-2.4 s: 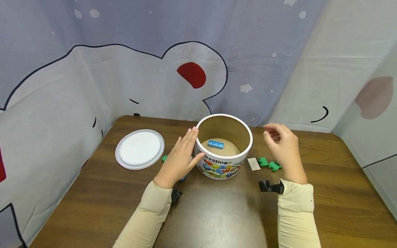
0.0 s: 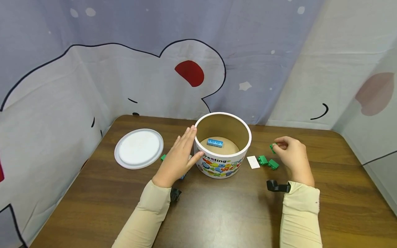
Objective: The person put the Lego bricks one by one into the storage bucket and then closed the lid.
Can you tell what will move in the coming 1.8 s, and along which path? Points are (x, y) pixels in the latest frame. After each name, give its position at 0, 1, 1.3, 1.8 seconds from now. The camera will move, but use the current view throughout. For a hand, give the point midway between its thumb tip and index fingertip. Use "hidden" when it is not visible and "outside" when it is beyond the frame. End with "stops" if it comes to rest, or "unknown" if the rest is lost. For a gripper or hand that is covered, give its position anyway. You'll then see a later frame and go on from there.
green Lego brick: (274, 148) (256, 132) (250, 132) (234, 129)
right hand: (271, 143) (255, 130) (248, 131) (230, 127)

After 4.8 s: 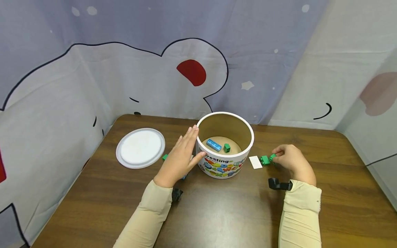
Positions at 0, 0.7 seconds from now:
green Lego brick: (273, 157) (268, 143)
right hand: (270, 157) (264, 141)

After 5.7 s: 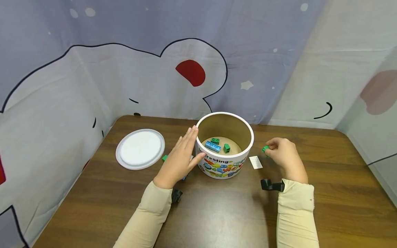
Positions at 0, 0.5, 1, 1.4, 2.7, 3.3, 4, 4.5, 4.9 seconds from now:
green Lego brick: (266, 149) (264, 135) (252, 129) (235, 130) (225, 145) stops
right hand: (262, 147) (261, 133) (250, 128) (233, 127) (255, 132) (252, 159) (252, 161) (250, 158) (250, 154)

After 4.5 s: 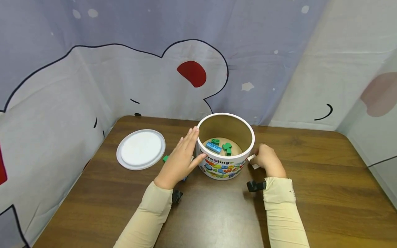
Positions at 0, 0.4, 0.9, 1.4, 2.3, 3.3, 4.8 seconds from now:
flat white Lego plate: (254, 161) (255, 159) (261, 149) (264, 132) (230, 153) stops
right hand: (250, 159) (251, 155) (258, 143) (264, 126) (247, 127) (244, 127) (243, 128)

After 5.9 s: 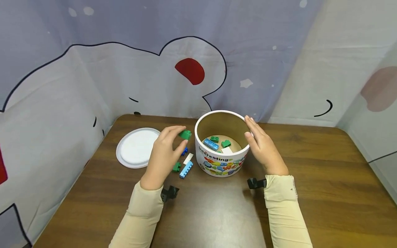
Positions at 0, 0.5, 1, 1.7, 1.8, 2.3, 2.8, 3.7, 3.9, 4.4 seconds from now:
green Lego brick: (185, 135) (204, 130) (222, 150) stops
red Lego brick: (176, 155) (176, 155) (176, 155) (176, 155) (176, 155) (176, 155) (176, 154) (175, 149) (177, 144) (187, 130)
left hand: (184, 134) (203, 129) (214, 125) (183, 128) (181, 131) (173, 147) (173, 154) (172, 149) (175, 143) (184, 131)

